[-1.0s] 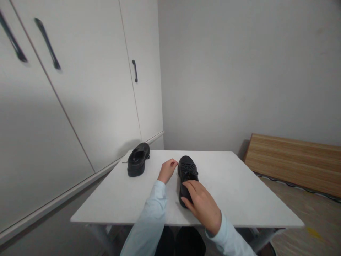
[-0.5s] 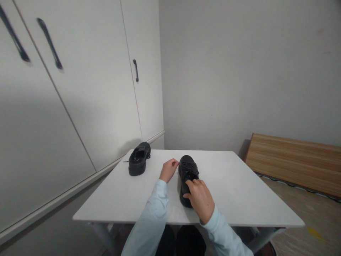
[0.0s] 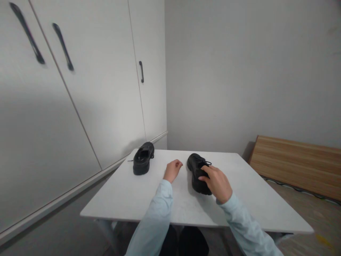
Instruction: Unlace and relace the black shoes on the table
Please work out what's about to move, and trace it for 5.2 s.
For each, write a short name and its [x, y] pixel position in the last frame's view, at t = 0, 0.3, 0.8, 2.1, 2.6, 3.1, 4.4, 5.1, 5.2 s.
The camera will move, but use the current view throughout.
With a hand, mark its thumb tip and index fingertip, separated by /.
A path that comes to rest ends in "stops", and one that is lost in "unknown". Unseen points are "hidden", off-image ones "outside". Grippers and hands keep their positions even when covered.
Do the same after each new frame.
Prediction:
black laced shoe: [199, 173] [214, 160] [226, 160] [223, 161] stops
black unlaced shoe: [143, 158] [143, 158] [143, 158] [143, 158] [143, 156] [145, 157] [185, 169] [191, 174] [191, 174]
left hand: [181, 164]/[183, 166] [180, 164]/[183, 166] [181, 164]/[183, 167] [184, 166]/[186, 168] [156, 164]/[157, 158] [144, 169]/[148, 161] [189, 187]/[195, 179] [198, 194]/[202, 186] [199, 194]/[202, 185]
right hand: [202, 176]/[201, 173] [218, 164]/[217, 161] [229, 164]/[228, 162] [190, 173]/[186, 169] [194, 172]/[191, 169] [195, 172]/[192, 171] [198, 170]/[195, 168] [200, 163]/[197, 163] [199, 164]/[196, 163]

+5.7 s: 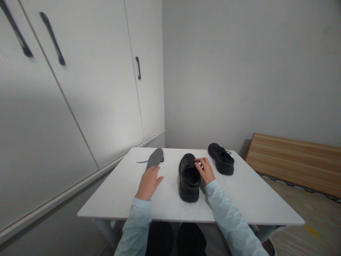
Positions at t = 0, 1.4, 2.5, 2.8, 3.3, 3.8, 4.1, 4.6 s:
gray insole: [154, 161] [157, 163] [172, 175] [171, 175] [172, 177] [172, 177] [172, 177] [174, 181]
left hand: [162, 177]/[162, 169] [158, 175]/[160, 173] [175, 197]/[179, 196] [176, 192]/[178, 190] [167, 154]/[169, 153] [171, 158]/[172, 152] [171, 157]/[174, 156] [178, 151]/[181, 152]

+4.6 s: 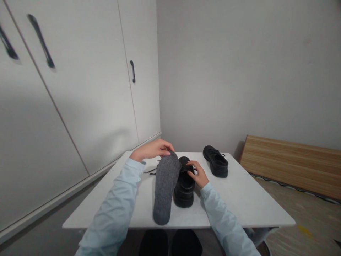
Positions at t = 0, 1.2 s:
black unlaced shoe: [184, 181] [184, 168]
gray insole: [166, 186] [180, 212]
left hand: [171, 155]/[174, 155] [188, 173]/[190, 173]

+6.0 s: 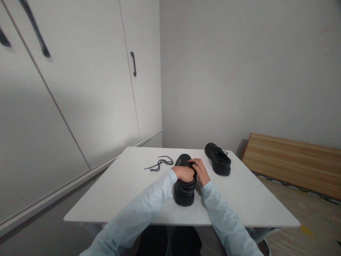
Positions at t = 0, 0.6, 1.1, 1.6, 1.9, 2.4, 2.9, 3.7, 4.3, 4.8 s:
left hand: [193, 178]/[190, 181] [193, 200]/[192, 184] [191, 198]/[188, 188] [191, 201]/[185, 191] [192, 201]/[185, 192] [194, 193]/[190, 190] [177, 149]/[178, 150] [173, 161]/[172, 158] [174, 163]/[171, 165] [174, 161]/[170, 159]
right hand: [193, 165]/[189, 163] [193, 164]/[188, 163] [193, 164]/[188, 163] [193, 165]/[188, 163] [192, 165]/[187, 162] [192, 165]/[187, 163] [192, 165]/[187, 163] [192, 166]/[187, 163] [189, 165]/[184, 165] [176, 159]/[184, 167]

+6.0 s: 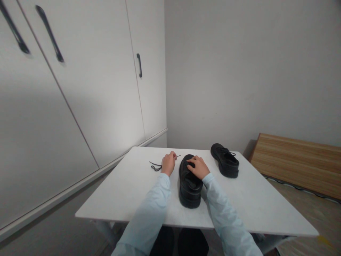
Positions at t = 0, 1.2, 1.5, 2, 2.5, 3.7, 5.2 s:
left hand: [176, 157]/[176, 157] [180, 160]/[182, 161] [181, 160]/[182, 161] [183, 163]/[182, 163] [184, 162]/[183, 163] [189, 160]/[190, 162] [195, 162]/[196, 164]
right hand: [188, 166]/[186, 162] [188, 165]/[186, 162] [188, 162]/[188, 168] [190, 165]/[187, 163] [191, 163]/[188, 164] [193, 160]/[192, 160] [202, 163]/[201, 159]

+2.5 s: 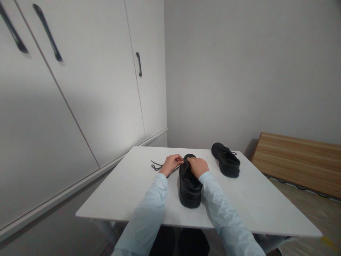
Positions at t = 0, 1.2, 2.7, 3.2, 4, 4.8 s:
left hand: [184, 162]/[183, 162] [189, 159]/[191, 162] [196, 161]/[197, 163] [197, 163]/[197, 164] stops
right hand: [191, 163]/[188, 164] [193, 160]/[192, 160] [203, 163]/[201, 159] [202, 162]/[202, 159] [197, 161]/[203, 164] [198, 161]/[203, 165]

